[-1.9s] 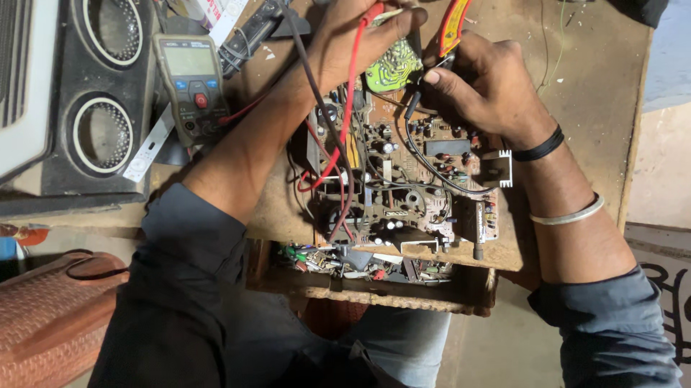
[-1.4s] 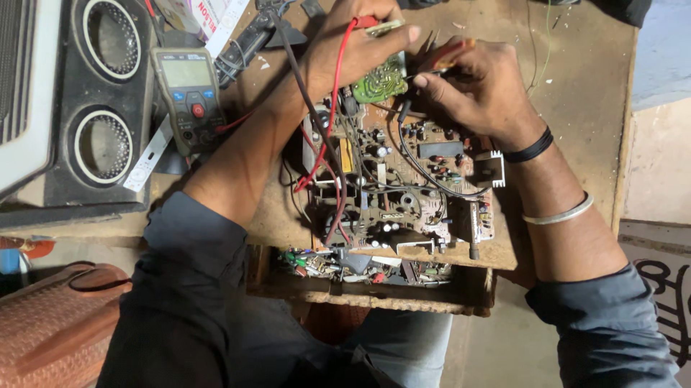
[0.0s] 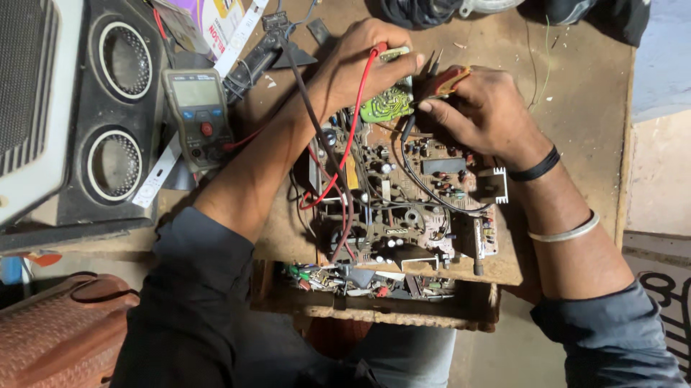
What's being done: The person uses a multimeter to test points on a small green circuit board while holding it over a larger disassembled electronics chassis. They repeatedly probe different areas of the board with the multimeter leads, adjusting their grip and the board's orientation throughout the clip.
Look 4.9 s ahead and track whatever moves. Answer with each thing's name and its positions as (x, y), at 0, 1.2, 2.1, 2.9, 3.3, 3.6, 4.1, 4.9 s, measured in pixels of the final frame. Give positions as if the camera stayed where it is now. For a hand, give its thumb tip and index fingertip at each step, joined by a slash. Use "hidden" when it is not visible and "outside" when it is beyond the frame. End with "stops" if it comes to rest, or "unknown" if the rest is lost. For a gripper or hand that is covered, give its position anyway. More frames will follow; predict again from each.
red and yellow handled cutters: (447, 83) (446, 66) (440, 77) (442, 77) (448, 72) (447, 70) (446, 63) (446, 75)

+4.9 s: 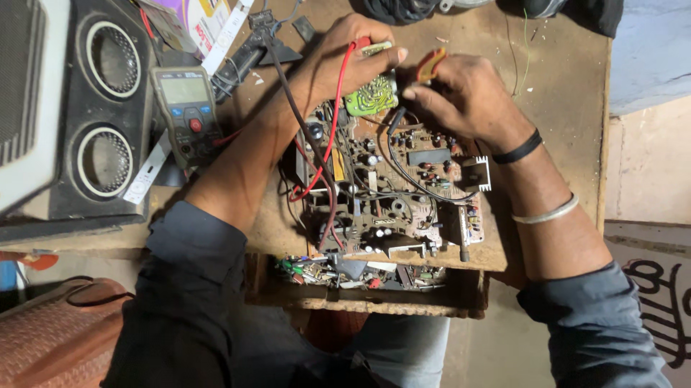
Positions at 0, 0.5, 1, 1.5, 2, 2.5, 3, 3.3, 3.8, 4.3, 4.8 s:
red and yellow handled cutters: (428, 68) (424, 81) (437, 64) (430, 68) (429, 64) (472, 17) (431, 67) (429, 69) (427, 69) (427, 73) (427, 79)
left hand: (404, 53)/(380, 61) (405, 52)/(377, 62) (404, 52)/(379, 62) (404, 51)/(384, 62) (405, 52)/(386, 60) (402, 38)/(371, 61) (401, 37)/(364, 55) stops
right hand: (409, 94)/(416, 81) (408, 101)/(417, 89) (413, 94)/(419, 82) (409, 98)/(416, 83) (411, 98)/(420, 86) (447, 46)/(445, 55) (411, 96)/(421, 84) (409, 101)/(419, 88) stops

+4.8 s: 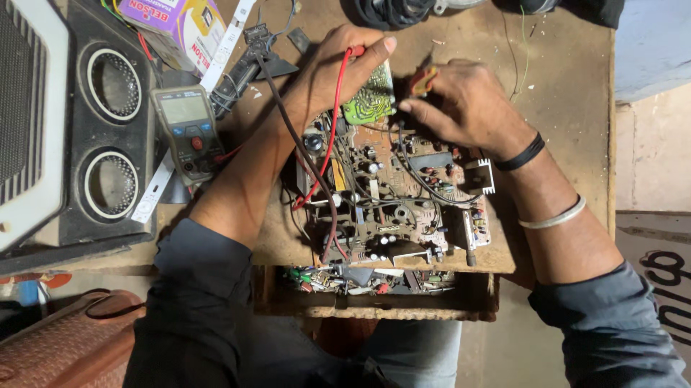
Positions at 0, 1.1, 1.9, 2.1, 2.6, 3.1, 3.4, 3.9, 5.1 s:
small green circuit board: (369, 97) (368, 96) (373, 99) (393, 91) (377, 93) (375, 97) (374, 97) (383, 94) (371, 96)
red multimeter probe: (356, 51) (355, 49) (358, 53) (375, 40) (361, 41) (358, 47) (355, 47) (360, 46) (362, 48)
red and yellow handled cutters: (421, 83) (419, 75) (424, 54) (443, 44) (429, 49) (427, 64) (426, 66) (432, 57) (425, 63)
left hand: (391, 40)/(357, 61) (391, 42)/(357, 61) (392, 47)/(383, 61) (412, 39)/(414, 53) (409, 40)/(396, 54) (403, 41)/(396, 59) (403, 39)/(390, 59) (413, 36)/(412, 52) (395, 39)/(385, 61)
right hand: (405, 107)/(418, 95) (404, 103)/(414, 87) (408, 97)/(412, 66) (431, 90)/(433, 56) (428, 94)/(429, 65) (430, 100)/(428, 69) (429, 99)/(425, 68) (427, 86)/(424, 54) (410, 91)/(421, 77)

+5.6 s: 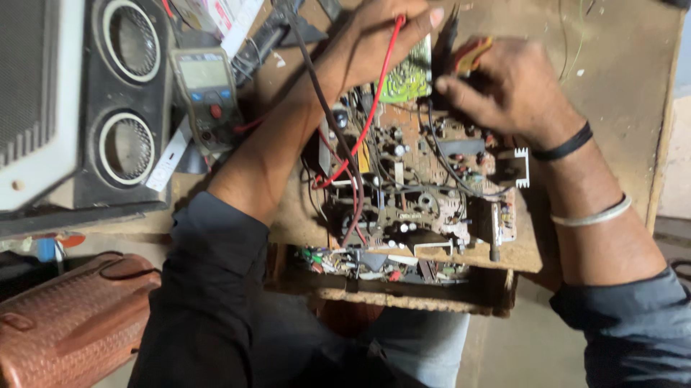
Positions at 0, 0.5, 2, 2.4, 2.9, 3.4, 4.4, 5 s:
red multimeter probe: (401, 19) (399, 15) (397, 18) (399, 20) (399, 21) (398, 20) (412, 45) (413, 46)
red and yellow handled cutters: (466, 57) (468, 49) (475, 59) (472, 55) (494, 15) outside (512, 67) (493, 84)
left hand: (436, 14)/(407, 35) (437, 12)/(406, 30) (439, 5)/(399, 29) (442, 11)/(402, 28) (440, 14)/(400, 37) (447, 15)/(402, 41) (459, 35)/(425, 50) (454, 24)/(409, 43)
right hand: (442, 81)/(460, 73) (441, 83)/(460, 77) (448, 81)/(465, 77) (449, 78)/(462, 67) (457, 49)/(471, 36) (479, 23)/(487, 18) (442, 61)/(459, 52) (439, 96)/(448, 80)

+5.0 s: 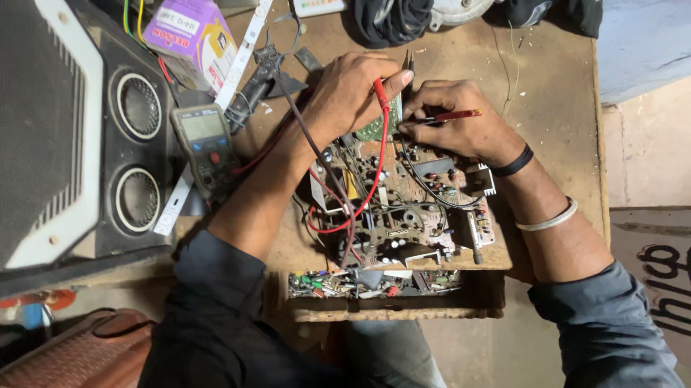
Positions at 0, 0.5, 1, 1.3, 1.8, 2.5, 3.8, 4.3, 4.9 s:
red multimeter probe: (380, 92) (382, 94) (383, 92) (380, 90) (373, 85) (381, 90) (382, 91) (379, 83) (369, 83)
red and yellow handled cutters: (449, 116) (450, 74) (442, 109) (448, 108) (445, 97) (447, 82) (443, 77) (456, 68) (450, 73)
left hand: (410, 73)/(376, 90) (407, 75)/(382, 89) (412, 73)/(382, 88) (411, 70)/(377, 86) (397, 70)/(381, 83) (394, 93)/(395, 83) (400, 114)/(393, 88) (405, 114)/(398, 73) (401, 97)/(404, 87)
right hand: (407, 129)/(412, 116) (405, 100)/(412, 94) (409, 124)/(413, 112) (416, 122)/(414, 107) (426, 103)/(426, 86) (420, 93)/(418, 82) (419, 88)/(423, 74) stops

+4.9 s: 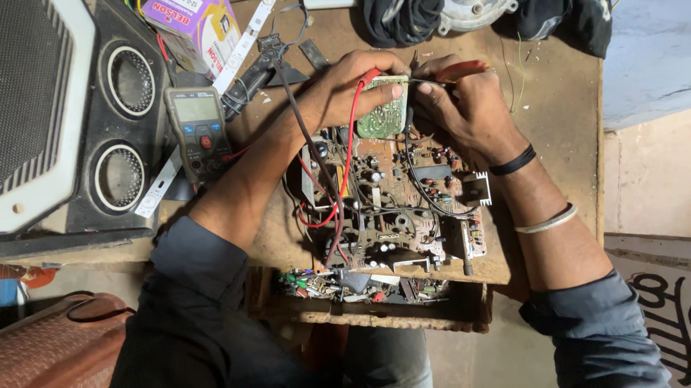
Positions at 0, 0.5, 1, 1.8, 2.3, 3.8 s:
red multimeter probe: (369, 77) (372, 68) (371, 69) (358, 66) (356, 65) hidden
red and yellow handled cutters: (453, 72) (451, 66) (443, 65) (492, 44) (456, 85) (441, 83)
left hand: (401, 93)/(405, 83) (401, 92)/(406, 85) (401, 92)/(403, 85) (403, 68)/(386, 83) (403, 67)/(384, 83) unknown
right hand: (423, 85)/(426, 73) (422, 84)/(436, 82) (421, 85)/(431, 78) (461, 62)/(460, 57) (446, 85)/(431, 77) (424, 89)/(421, 90)

